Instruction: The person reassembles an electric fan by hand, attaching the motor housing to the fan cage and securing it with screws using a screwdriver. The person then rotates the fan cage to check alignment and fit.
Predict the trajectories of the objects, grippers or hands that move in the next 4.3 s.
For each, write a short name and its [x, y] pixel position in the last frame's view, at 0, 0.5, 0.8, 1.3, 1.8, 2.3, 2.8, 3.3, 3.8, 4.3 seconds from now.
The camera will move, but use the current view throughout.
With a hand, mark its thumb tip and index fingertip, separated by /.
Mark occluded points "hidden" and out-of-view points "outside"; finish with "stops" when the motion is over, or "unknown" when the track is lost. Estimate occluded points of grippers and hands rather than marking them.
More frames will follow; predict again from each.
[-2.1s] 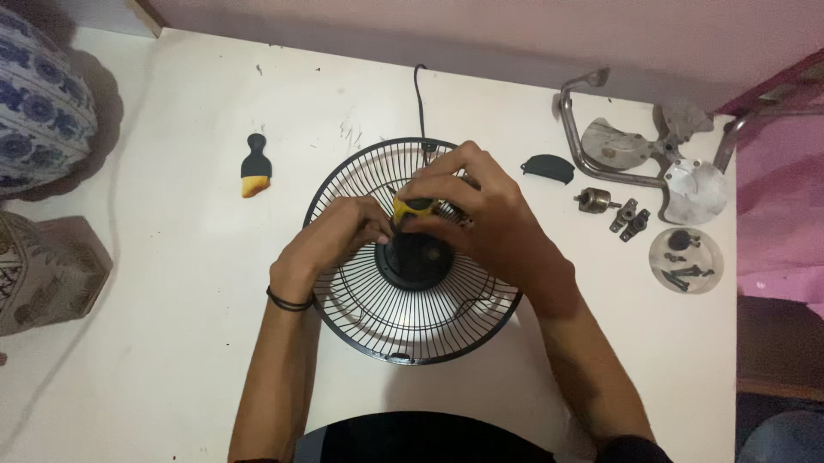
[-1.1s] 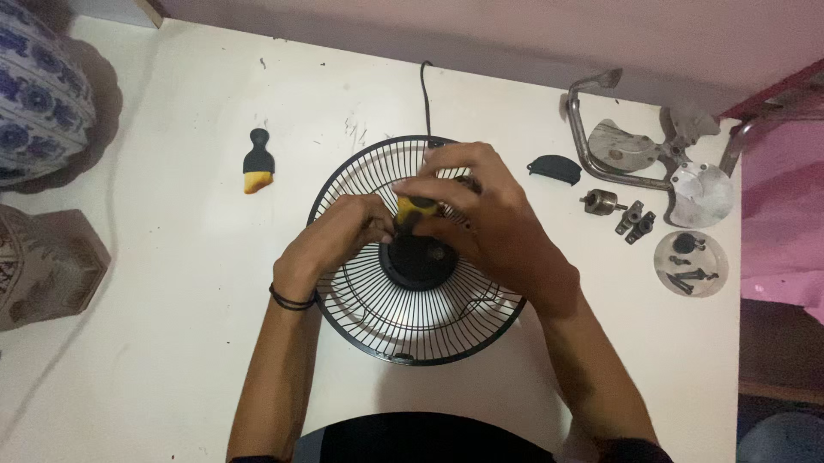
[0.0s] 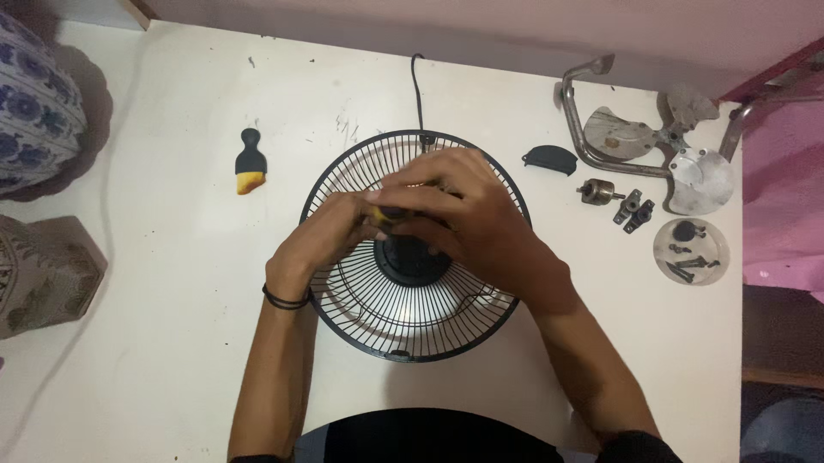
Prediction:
left hand: [384, 238]/[379, 227] [387, 240]/[385, 223] [388, 237]/[380, 229] [390, 234]/[391, 219] [393, 233]/[388, 217] [388, 230]/[387, 221] [396, 227]/[397, 211] [386, 231]/[392, 213] [392, 228]/[390, 215] [389, 230]/[385, 223]
right hand: [393, 233]/[373, 200] [390, 226]/[383, 191] [404, 220]/[379, 195] [397, 227]/[377, 202] [393, 237]/[373, 207] [395, 241]/[380, 201] [401, 240]/[382, 208] [396, 238]/[379, 210] [405, 229]/[381, 200] [396, 235]/[379, 193]

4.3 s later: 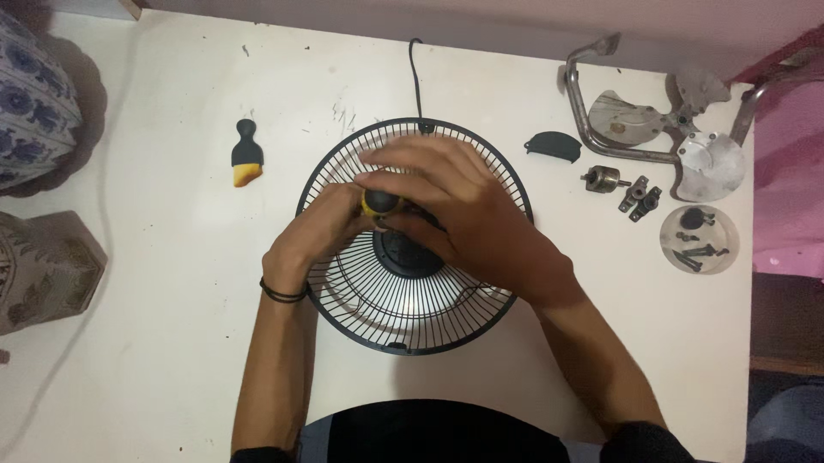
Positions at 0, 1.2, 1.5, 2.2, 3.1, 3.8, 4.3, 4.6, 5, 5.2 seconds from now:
yellow and black screwdriver: [379, 203] [381, 216] [376, 217] [381, 217] [386, 214] [396, 209] [390, 211] [394, 206] [452, 151] [475, 145]
left hand: [384, 224]/[380, 217] [383, 219]/[395, 204] [380, 219]/[380, 206] [388, 222]/[388, 208] [381, 222]/[384, 209] [385, 226]/[384, 216] [382, 230]/[377, 220] [381, 229]/[378, 221] [381, 244]/[380, 227] [381, 254]/[382, 225]
right hand: [388, 229]/[368, 186] [389, 233]/[376, 197] [387, 239]/[360, 207] [394, 229]/[367, 203] [382, 243]/[377, 196] [393, 234]/[393, 189] [397, 230]/[384, 193] [387, 237]/[400, 184] [443, 165]/[463, 119] [451, 157]/[469, 123]

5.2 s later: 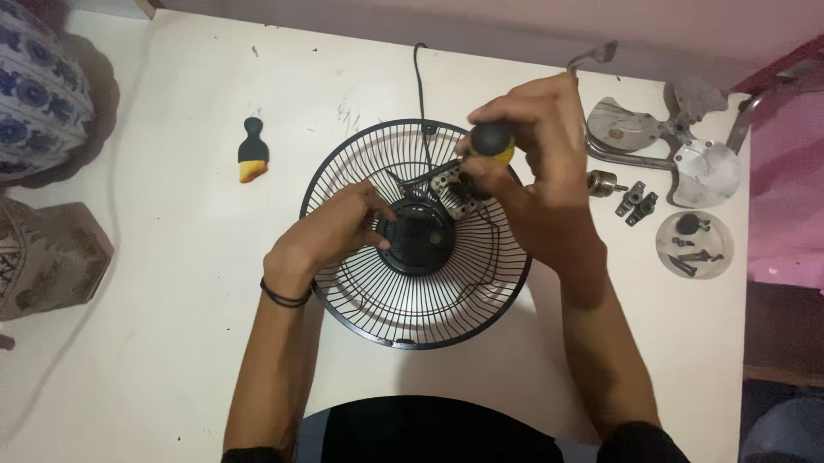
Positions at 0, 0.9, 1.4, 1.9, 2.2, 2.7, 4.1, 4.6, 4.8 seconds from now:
yellow and black screwdriver: [489, 145] [562, 166] [609, 259] [613, 277] [621, 287] [636, 325] stops
left hand: [387, 251]/[389, 222] [370, 205]/[366, 177] [520, 295]/[534, 269] [630, 323]/[640, 301] [624, 326]/[642, 312] [667, 327]/[688, 315] [710, 281]/[762, 269] [771, 296]/[768, 271] [772, 298]/[771, 273]
right hand: [465, 157]/[483, 124] [536, 156]/[530, 143] [592, 227]/[588, 233] [619, 267]/[623, 246] [639, 279]/[645, 252] [767, 292]/[766, 272] [795, 302]/[802, 283] [794, 305]/[809, 284] [801, 302]/[814, 284]

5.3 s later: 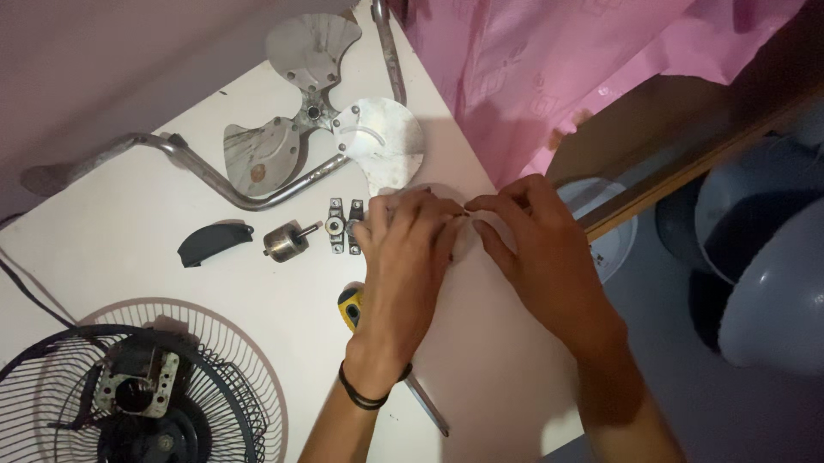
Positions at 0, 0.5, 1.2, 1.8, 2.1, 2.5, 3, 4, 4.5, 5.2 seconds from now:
black wire fan cage with motor: [126, 414] [126, 414] [126, 414] [126, 414] [126, 414] [126, 414] [139, 435] [166, 405] [127, 444] [140, 414]
round black motor housing: [151, 439] [151, 439] [151, 439] [151, 439] [151, 439] [151, 439] [138, 439] [168, 408] [128, 448] [141, 421]
small dark screw: [463, 213] [430, 251] [296, 396] outside [198, 428] [196, 428] [178, 458] [192, 450] [183, 447] [218, 445]
left hand: [452, 233]/[458, 216] [417, 259]/[421, 245] [260, 434]/[275, 401] outside outside outside outside outside outside outside
right hand: [480, 229]/[478, 203] [454, 261]/[445, 236] [327, 379]/[313, 368] [244, 428]/[211, 427] [219, 434]/[193, 423] [208, 437]/[202, 419] outside/[181, 449] [206, 449]/[194, 443] [196, 447]/[185, 440] [226, 448]/[218, 439]

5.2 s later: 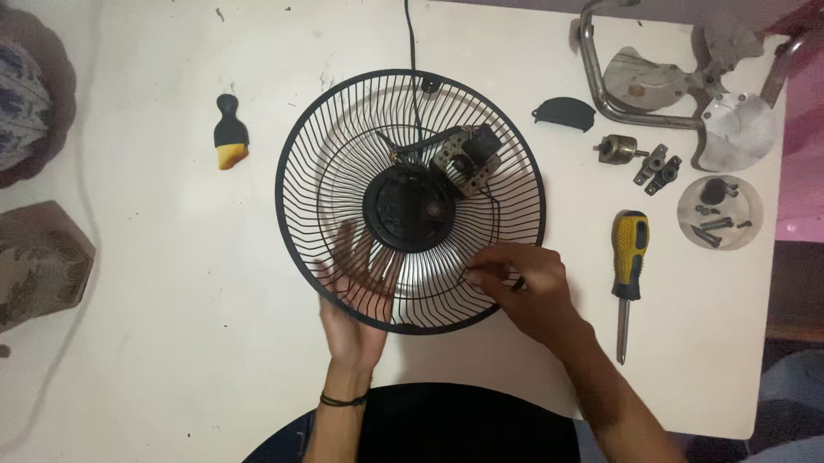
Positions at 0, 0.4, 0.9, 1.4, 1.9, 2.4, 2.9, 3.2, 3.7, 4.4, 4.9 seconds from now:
black wire fan cage with motor: [411, 203] [405, 200] [407, 172] [424, 139] [417, 148] [420, 149] [424, 129] [425, 133] [399, 180] [409, 191] [412, 195]
round black motor housing: [409, 208] [405, 207] [400, 193] [396, 181] [391, 187] [395, 189] [397, 188] [402, 191] [400, 193] [408, 199] [408, 204]
small dark screw: [467, 269] [489, 251] [556, 172] hidden hidden hidden hidden hidden hidden hidden hidden
left hand: [322, 271]/[355, 237] [372, 254]/[372, 225] [406, 221]/[379, 180] [377, 204]/[365, 166] [375, 216]/[360, 175] [379, 223]/[360, 179] [385, 221]/[363, 187] [386, 223]/[366, 187] [390, 238]/[381, 210] [377, 247]/[368, 217] [378, 252]/[368, 222]
right hand: [471, 276]/[473, 265] [499, 246]/[506, 243] [577, 167]/[565, 174] [625, 96]/[594, 122] [610, 108]/[590, 126] [609, 110]/[590, 120] [628, 69]/[599, 84] [631, 73]/[600, 98] [509, 221]/[511, 216] [493, 254]/[500, 247] [481, 279]/[489, 268]

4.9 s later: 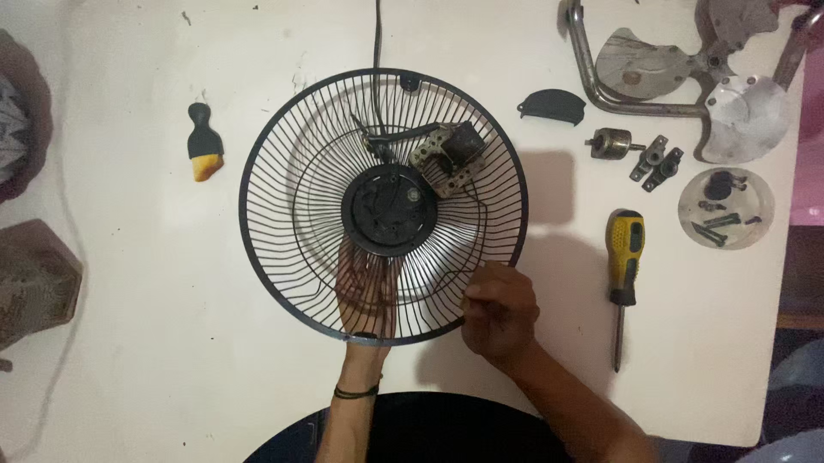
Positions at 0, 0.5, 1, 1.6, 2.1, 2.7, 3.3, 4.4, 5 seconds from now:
black wire fan cage with motor: [384, 207] [383, 209] [382, 197] [380, 198] [380, 193] stops
left hand: [363, 257]/[353, 225] [385, 272]/[365, 245] [395, 278]/[378, 250] [396, 284]/[406, 277] [387, 271]/[396, 260] [396, 263]/[361, 232] [379, 269]/[369, 244] [364, 266]/[359, 247] [355, 260]/[350, 234]
right hand: [465, 292]/[471, 281] [475, 297]/[474, 282] [505, 265]/[508, 255] [478, 279]/[486, 263] [496, 259]/[498, 252] [486, 266]/[495, 253] [490, 262]/[497, 252] stops

